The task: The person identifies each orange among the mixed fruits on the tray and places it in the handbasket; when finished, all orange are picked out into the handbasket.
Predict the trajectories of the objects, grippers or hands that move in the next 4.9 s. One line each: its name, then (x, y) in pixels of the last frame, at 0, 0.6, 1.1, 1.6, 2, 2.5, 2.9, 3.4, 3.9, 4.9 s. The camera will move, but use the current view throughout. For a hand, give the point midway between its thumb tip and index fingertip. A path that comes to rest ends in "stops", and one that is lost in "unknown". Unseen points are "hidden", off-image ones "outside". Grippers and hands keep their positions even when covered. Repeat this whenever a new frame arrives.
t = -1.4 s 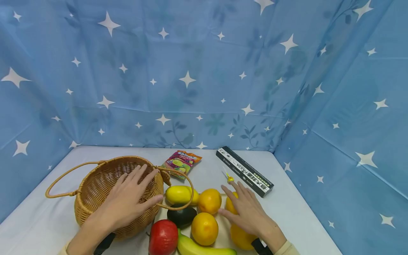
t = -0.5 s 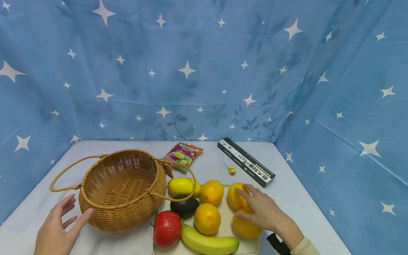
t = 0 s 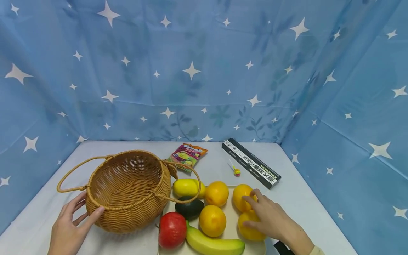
orange: (252, 227) (251, 226) (252, 219) (184, 166) (133, 159) (128, 176) (125, 187) (124, 195) (134, 194) (138, 192)
right hand: (244, 212) (247, 229) (250, 219) (185, 170) (134, 161) (126, 178) (124, 190) (121, 197) (130, 199) (208, 167)

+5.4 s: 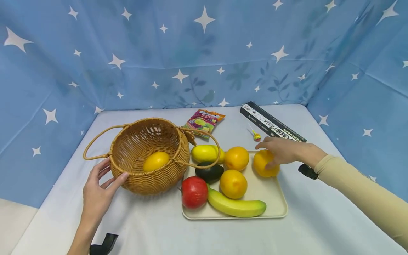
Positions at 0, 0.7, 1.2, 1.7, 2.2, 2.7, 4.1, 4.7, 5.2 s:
orange: (266, 164) (265, 164) (265, 165) (265, 165) (246, 135) (192, 127) (131, 160) (131, 162) (140, 163)
right hand: (264, 160) (265, 165) (263, 167) (265, 166) (244, 140) (190, 132) (126, 163) (125, 164) (130, 165)

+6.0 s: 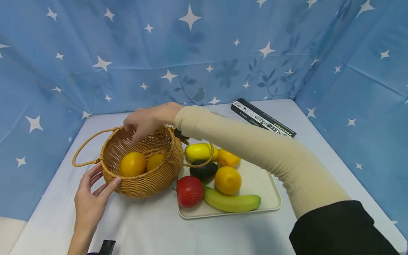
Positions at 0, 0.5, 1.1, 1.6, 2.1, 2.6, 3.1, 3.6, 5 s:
orange: (229, 157) (229, 157) (229, 157) (225, 155) (226, 157) (226, 157) (227, 156) (228, 148) (145, 135)
right hand: (132, 140) (181, 128) (223, 146) (229, 157) (228, 161) (229, 162) (229, 160) (231, 152) (148, 139)

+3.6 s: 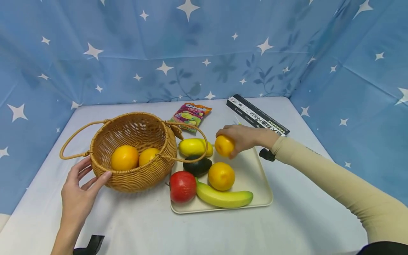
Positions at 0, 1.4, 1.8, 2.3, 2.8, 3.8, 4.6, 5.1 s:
orange: (225, 145) (139, 129) (139, 135) (138, 140) (140, 141) (145, 142) stops
right hand: (226, 149) (141, 133) (137, 139) (136, 143) (136, 140) (141, 133) (210, 150) (228, 170)

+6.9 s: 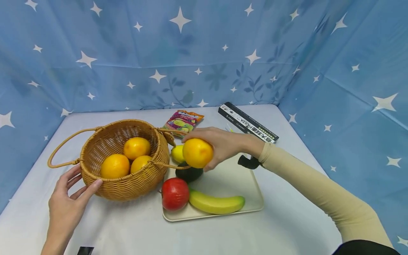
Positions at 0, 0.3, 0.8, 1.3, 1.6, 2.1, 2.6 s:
orange: (198, 152) (162, 138) (127, 145) (123, 154) (123, 156) (120, 158) hidden
right hand: (196, 158) (161, 144) (127, 150) (125, 158) (125, 160) (120, 163) unknown

